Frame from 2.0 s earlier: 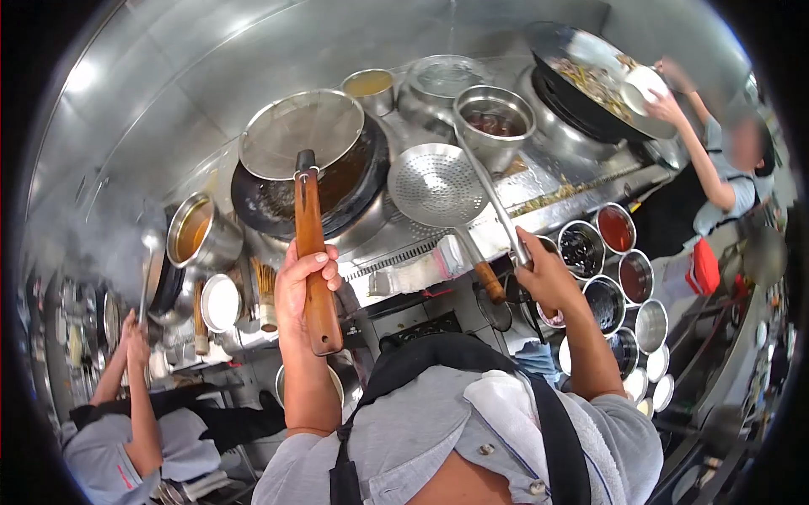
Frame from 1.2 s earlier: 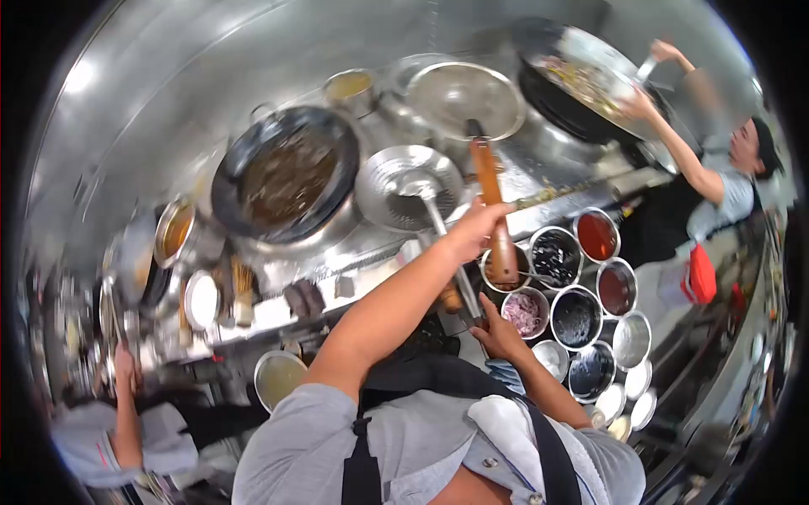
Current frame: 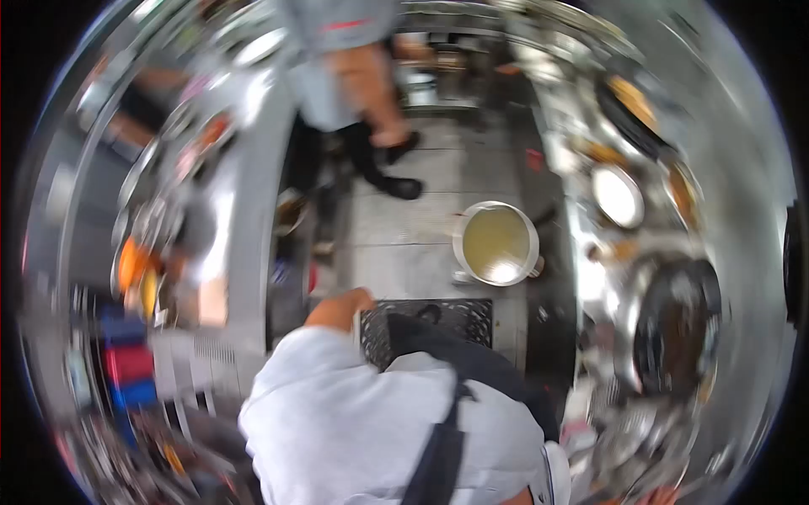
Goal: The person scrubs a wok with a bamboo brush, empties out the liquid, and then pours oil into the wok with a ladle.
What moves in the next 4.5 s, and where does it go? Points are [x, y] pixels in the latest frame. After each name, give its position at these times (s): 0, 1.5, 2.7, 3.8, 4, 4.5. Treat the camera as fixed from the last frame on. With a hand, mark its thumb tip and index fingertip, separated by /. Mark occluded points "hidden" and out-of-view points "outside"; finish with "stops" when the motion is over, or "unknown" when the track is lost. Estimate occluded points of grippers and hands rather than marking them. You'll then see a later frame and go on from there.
mesh strainer with wooden handle: hidden [659, 483] [694, 291] [695, 273] [700, 282] [670, 465]
long steel ladle: hidden outside outside [699, 380] [684, 411] [585, 457]
left hand: [377, 310]/[367, 309] outside/[629, 500] [648, 346]/[652, 329] [646, 346]/[653, 327] [656, 356]/[663, 337] [630, 489]/[638, 479]
right hand: [681, 491]/[679, 490] outside outside [686, 420]/[687, 416] [634, 457]/[652, 455] [533, 486]/[549, 489]

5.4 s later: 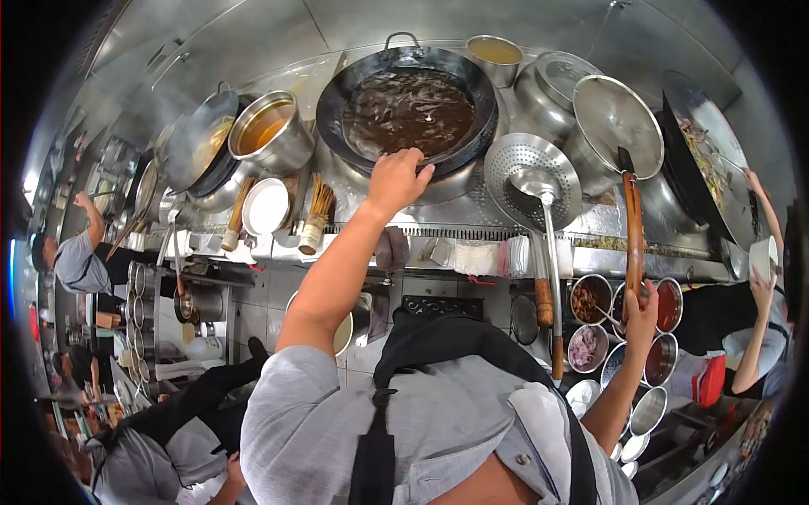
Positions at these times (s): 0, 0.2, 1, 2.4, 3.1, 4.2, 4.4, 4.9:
left hand: [431, 168]/[419, 162] [429, 172]/[413, 171] [425, 174]/[410, 173] [383, 373]/[380, 369] [392, 373]/[385, 371] [395, 383]/[389, 382] [387, 376]/[385, 375] [376, 360]/[377, 358]
right hand: [629, 293]/[644, 282] [621, 289]/[645, 272] [463, 307]/[462, 301] [499, 278]/[503, 288] [496, 277]/[501, 287] [493, 284]/[496, 291] [479, 318]/[481, 324] [623, 285]/[626, 271]

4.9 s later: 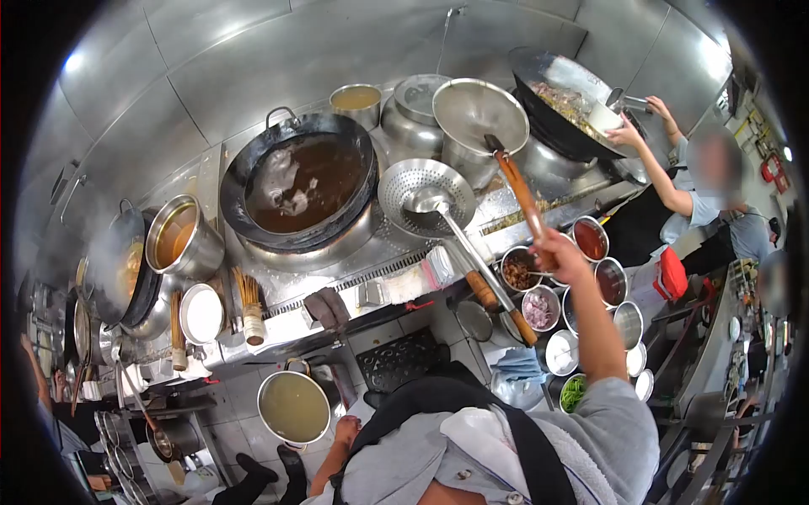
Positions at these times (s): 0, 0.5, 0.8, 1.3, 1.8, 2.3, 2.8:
mesh strainer with wooden handle: [489, 136] [487, 35] [480, 35] [479, 33] [498, 81] [487, 138] [454, 156]
left hand: [362, 417]/[363, 415] [366, 428]/[366, 425] [368, 436]/[369, 435] [354, 423]/[353, 421] [367, 429]/[367, 429] [345, 417]/[348, 420] [377, 483]/[380, 484]
right hand: [540, 240]/[537, 228] [521, 101]/[515, 82] [511, 97]/[507, 82] [511, 101]/[510, 82] [528, 180]/[528, 165] [555, 231]/[559, 220] [345, 382]/[333, 370]

